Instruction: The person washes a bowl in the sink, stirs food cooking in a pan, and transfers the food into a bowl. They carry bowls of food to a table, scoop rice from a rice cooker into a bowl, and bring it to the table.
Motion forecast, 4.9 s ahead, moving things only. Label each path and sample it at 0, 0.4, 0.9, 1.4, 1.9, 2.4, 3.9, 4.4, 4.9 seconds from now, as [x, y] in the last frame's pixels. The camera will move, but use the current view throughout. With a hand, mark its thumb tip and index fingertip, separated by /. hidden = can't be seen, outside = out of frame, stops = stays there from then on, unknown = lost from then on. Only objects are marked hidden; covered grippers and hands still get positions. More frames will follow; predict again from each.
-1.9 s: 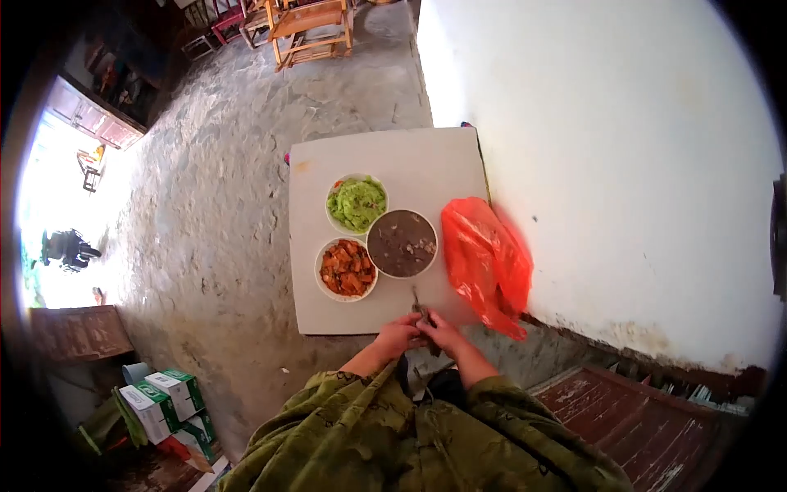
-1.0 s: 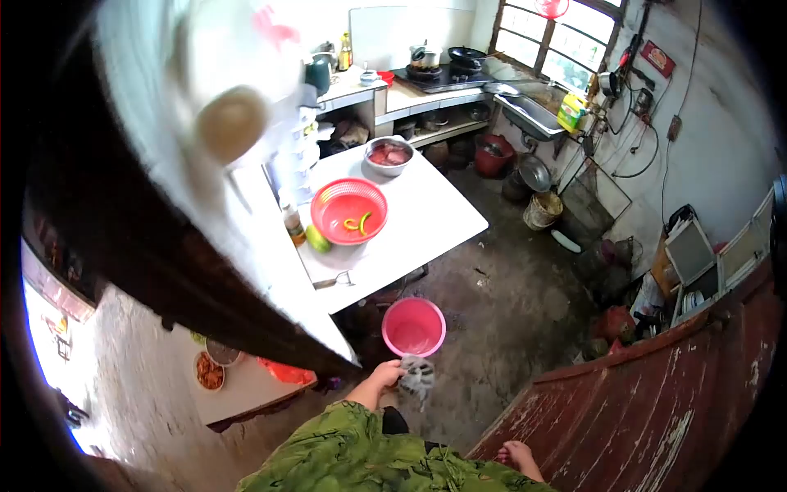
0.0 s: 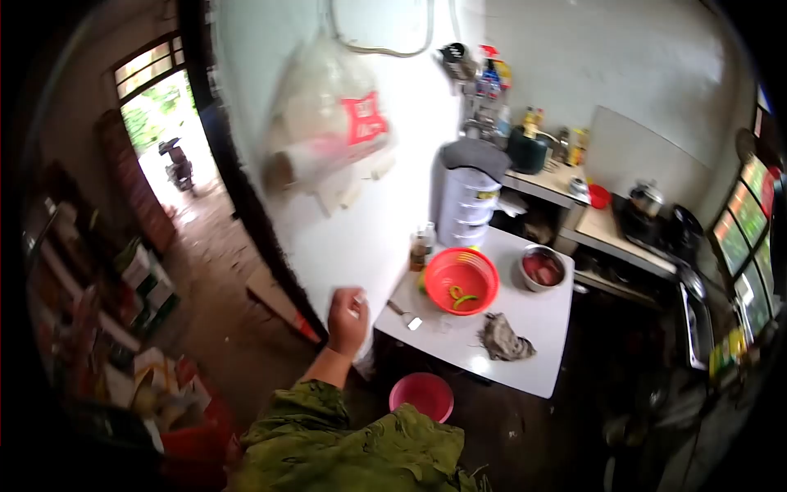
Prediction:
small white rice bowl: hidden hidden hidden hidden hidden hidden [653, 244] [632, 206] [604, 181]
pair of black chopsticks: hidden hidden hidden hidden hidden hidden hidden [622, 208] [601, 191]
left hand: [363, 301]/[360, 294] [282, 213]/[274, 205] [428, 399]/[435, 394] [541, 407]/[538, 407] [588, 422]/[586, 419] [653, 479]/[648, 479] [648, 251]/[632, 255] [624, 214]/[612, 223] [592, 192]/[585, 195]
right hand: [518, 438]/[517, 440] [497, 438]/[496, 440] outside unknown

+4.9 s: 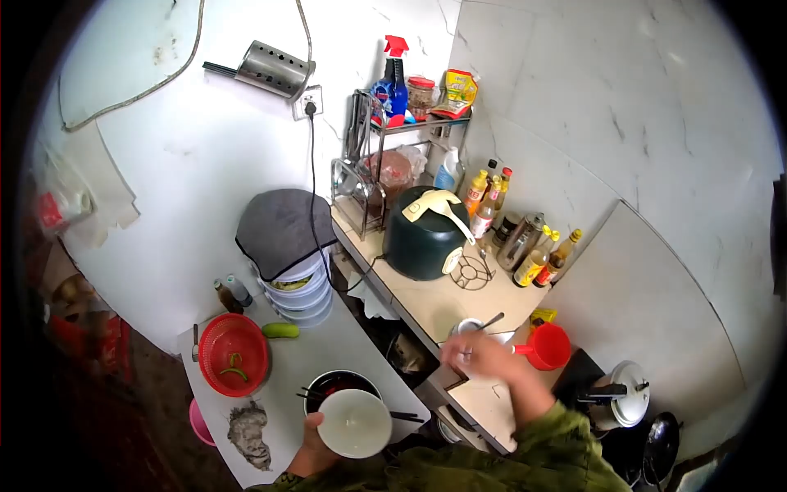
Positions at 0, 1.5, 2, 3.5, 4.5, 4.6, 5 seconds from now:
small white rice bowl: [354, 423] [295, 393] [357, 290] [390, 205] [408, 209] [396, 212] [402, 220]
pair of black chopsticks: [396, 416] [309, 379] [306, 314] [358, 218] hidden hidden hidden
rice cooker lid: [429, 218] [467, 174] [474, 171] stops
white rice paddle: [450, 214] [473, 133] [429, 204] [428, 224] [433, 203] [427, 210] [417, 225]
left hand: [319, 414]/[360, 396] [287, 417]/[279, 391] [338, 308]/[335, 289] [368, 204]/[371, 215] [379, 198]/[393, 209] [368, 203]/[383, 213] [371, 213]/[386, 221]
right hand: [449, 362]/[444, 357] [477, 139]/[478, 159] [452, 197]/[450, 197] [446, 215]/[447, 221] [460, 203]/[454, 198] [454, 208]/[447, 205] [439, 222]/[435, 225]

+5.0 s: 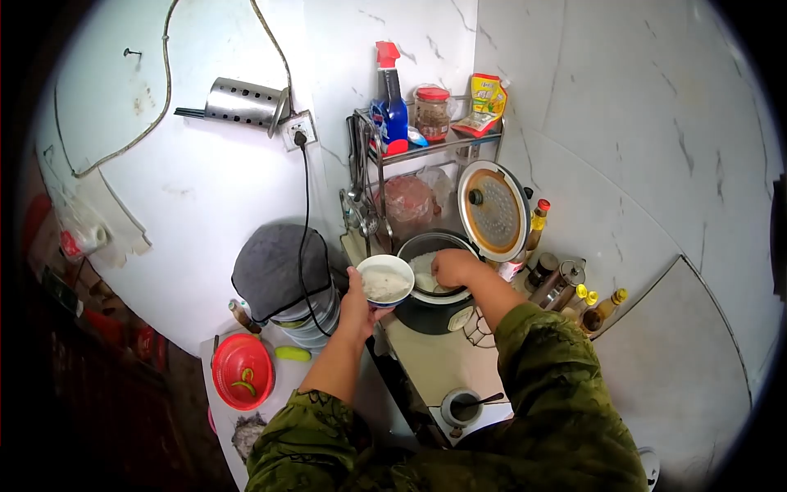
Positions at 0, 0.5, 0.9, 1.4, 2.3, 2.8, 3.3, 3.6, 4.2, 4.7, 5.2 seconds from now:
small white rice bowl: [384, 282] [394, 279] [395, 283] [343, 320] [207, 442] [191, 464] [195, 491] outside hidden outside hidden
pair of black chopsticks: hidden [355, 267] [353, 273] hidden hidden hidden [200, 470] outside outside outside outside
rice cooker lid: [493, 210] [493, 210] [493, 210] [492, 210] [437, 273] stops
white rice paddle: [427, 269] [439, 247] [407, 261] [500, 209] [461, 264] hidden hidden hidden hidden [419, 283] [419, 283]
black power plug with cord: [300, 138] [300, 138] [300, 138] [300, 138] [300, 138] [299, 139] [306, 135] [306, 135] [312, 138] [319, 190] [319, 190]
left hand: [352, 268]/[377, 273] [366, 261]/[385, 271] [361, 269]/[383, 273] [306, 312]/[337, 307] [179, 448]/[201, 434] [168, 471]/[183, 456] outside/[184, 484] unknown
right hand: [444, 275]/[440, 276] [463, 268]/[459, 259] [451, 297]/[428, 273] [503, 249]/[517, 227] [476, 272]/[481, 275] [289, 154]/[298, 137] [291, 142]/[299, 136] [294, 141]/[295, 128] [302, 137]/[298, 113] [224, 448]/[231, 455] [155, 490]/outside

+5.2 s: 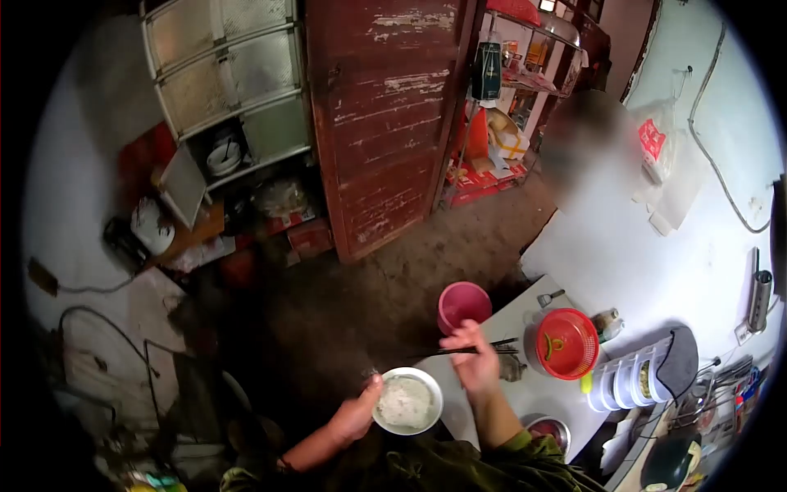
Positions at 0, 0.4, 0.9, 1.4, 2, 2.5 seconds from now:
small white rice bowl: [406, 401] [304, 297] [334, 174] [441, 133] [520, 135] [572, 169]
pair of black chopsticks: [465, 349] [498, 279] [604, 143] [614, 142] [560, 146] [550, 203]
left hand: [379, 376]/[399, 377] [281, 278]/[296, 286] [325, 163]/[331, 174] [437, 119]/[442, 129] [518, 124]/[522, 135] [572, 161]/[574, 170]
right hand: [479, 329]/[466, 325] [502, 256]/[490, 266] [599, 140]/[612, 149] [611, 142]/[616, 143] [561, 144]/[555, 146] [549, 196]/[542, 203]

